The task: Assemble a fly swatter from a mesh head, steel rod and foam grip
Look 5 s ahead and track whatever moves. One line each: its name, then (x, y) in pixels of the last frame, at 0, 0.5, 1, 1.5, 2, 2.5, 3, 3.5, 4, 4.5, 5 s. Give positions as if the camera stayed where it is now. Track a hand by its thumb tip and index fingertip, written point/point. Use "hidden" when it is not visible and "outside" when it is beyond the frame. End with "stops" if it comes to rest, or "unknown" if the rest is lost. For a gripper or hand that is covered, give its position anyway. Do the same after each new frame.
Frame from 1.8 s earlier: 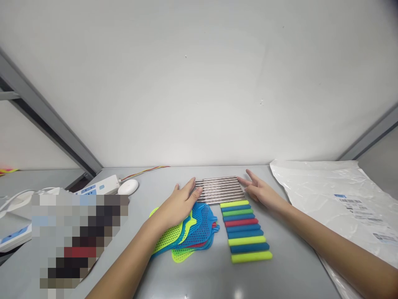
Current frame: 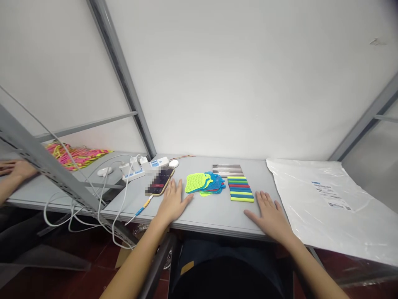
left hand: (191, 195)/(181, 181) (199, 194)/(191, 177) (197, 193)/(191, 179) (193, 192)/(193, 183) (194, 191)/(193, 183) (197, 189)/(195, 174) (210, 163)/(212, 163) (215, 162)/(216, 163) (213, 160)/(213, 162) (208, 162)/(210, 160) (211, 162)/(211, 163)

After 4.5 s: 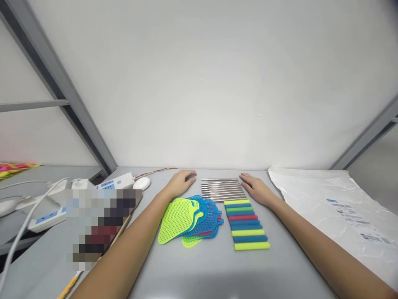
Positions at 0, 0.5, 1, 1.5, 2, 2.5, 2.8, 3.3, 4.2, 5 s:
steel rod: (220, 179) (220, 179) (220, 178) (224, 172) (225, 173) (229, 176) (232, 178) (225, 198) (231, 205) (214, 190)
lime green mesh swatter head: (177, 218) (177, 218) (177, 218) (177, 218) (177, 218) (177, 218) (177, 218) (177, 217) (179, 208) (179, 208)
left hand: (196, 178)/(198, 174) (200, 179)/(200, 179) (202, 178)/(201, 179) (208, 175)/(208, 174) (212, 189)/(204, 168) (214, 193)/(212, 172) (208, 188)/(216, 173) (188, 229)/(194, 193) (216, 210)/(223, 209) (210, 194)/(203, 197)
right hand: (243, 182)/(239, 176) (244, 182)/(238, 176) (247, 184)/(236, 177) (246, 183)/(241, 168) (245, 176)/(243, 177) (243, 181)/(241, 183) (245, 183)/(242, 184) (234, 196)/(240, 198) (230, 209)/(235, 205) (252, 249)/(259, 247)

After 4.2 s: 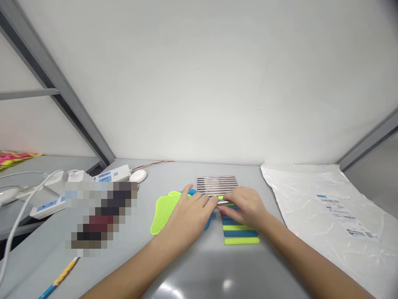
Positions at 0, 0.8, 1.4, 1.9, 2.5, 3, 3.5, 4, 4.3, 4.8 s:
steel rod: (221, 202) (206, 187) (206, 189) (208, 190) (206, 182) (210, 194) (214, 194) stops
lime green foam grip: (241, 241) (239, 241) (239, 206) (241, 189) (237, 178) (237, 199) (241, 197) stops
left hand: (207, 206)/(214, 205) (201, 191)/(195, 193) (202, 192)/(197, 195) (204, 194)/(201, 192) (196, 187)/(194, 186) (203, 194)/(204, 193) stops
right hand: (221, 206)/(225, 202) (239, 244)/(246, 242) (237, 210)/(237, 205) (234, 190)/(233, 188) (229, 178)/(228, 174) (235, 202)/(233, 197) (236, 199)/(236, 194) stops

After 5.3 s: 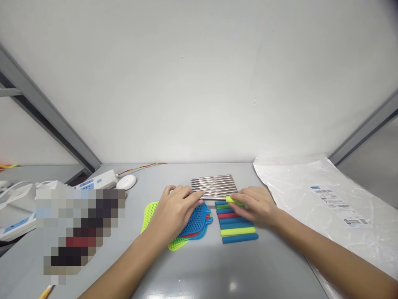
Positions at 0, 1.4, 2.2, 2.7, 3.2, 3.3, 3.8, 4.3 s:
steel rod: (210, 199) (207, 197) (215, 205) (215, 205) (216, 203) (217, 202) (243, 181) (241, 182)
lime green foam grip: (239, 201) (238, 202) (237, 207) (235, 206) (237, 204) (237, 203) (252, 191) (250, 193)
left hand: (200, 200)/(202, 196) (194, 197)/(195, 192) (204, 205)/(200, 215) (206, 204)/(200, 215) (209, 205)/(203, 212) (207, 204)/(208, 203) (207, 231)/(206, 185) (207, 243)/(212, 194)
right hand: (233, 203)/(233, 200) (231, 204)/(231, 201) (228, 211)/(233, 211) (228, 211)/(233, 211) (227, 210)/(228, 204) (229, 206)/(230, 201) (249, 188)/(249, 188) (239, 188)/(239, 177)

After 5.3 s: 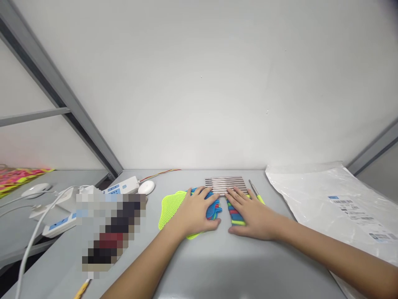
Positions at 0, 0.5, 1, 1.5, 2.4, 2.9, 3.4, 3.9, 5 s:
lime green mesh swatter head: (174, 209) (172, 200) stops
stack of colored mesh swatter heads: (201, 210) (196, 199) (193, 199) (198, 201) stops
bunch of steel rods: (226, 185) (222, 178) (222, 178) (222, 177) (224, 178) (226, 179) (229, 180) (224, 181) (232, 182)
bunch of colored foam grips: (242, 208) (237, 197) (237, 203) (240, 200) (240, 200) (240, 200) (240, 202) (241, 205) (243, 212)
left hand: (220, 222)/(222, 196) (214, 212)/(217, 188) (223, 215)/(224, 198) (201, 173)/(203, 171) (210, 175)/(209, 172) (216, 173)/(214, 173) (227, 172)/(225, 174) (242, 178)/(231, 172) (232, 176)/(227, 172)
right hand: (231, 233)/(225, 194) (226, 216)/(221, 188) (240, 226)/(228, 203) (244, 176)/(245, 171) (242, 178)/(243, 174) (239, 179)/(238, 173) (244, 191)/(239, 183) (241, 238)/(229, 213) (245, 236)/(234, 212)

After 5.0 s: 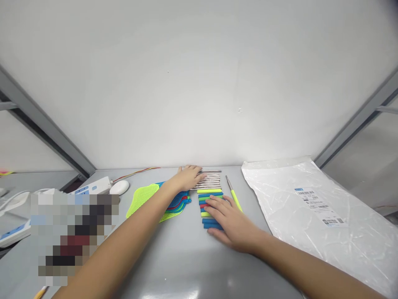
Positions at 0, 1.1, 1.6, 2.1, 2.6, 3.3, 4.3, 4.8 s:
steel rod: (230, 184) (230, 184) (230, 184) (229, 187) (225, 183) (222, 193) (211, 202) (211, 202)
lime green foam grip: (238, 203) (238, 203) (238, 208) (239, 206) (234, 202) (233, 207) (228, 209) (229, 210)
lime green mesh swatter head: (144, 200) (146, 202) (145, 201) (147, 197) (150, 198) (166, 196) (179, 198) (179, 198)
left hand: (207, 174)/(204, 171) (170, 195)/(170, 184) (157, 196)/(159, 194) (157, 192)/(159, 195) (147, 219)/(149, 183) (167, 216)/(167, 181) (174, 214)/(185, 182) (173, 214)/(185, 182)
right hand: (210, 232)/(203, 210) (224, 198)/(223, 194) (233, 195)/(241, 199) (233, 197)/(238, 201) (229, 198)/(233, 197) (228, 208)/(231, 200) (226, 211)/(222, 206) (225, 211)/(221, 207)

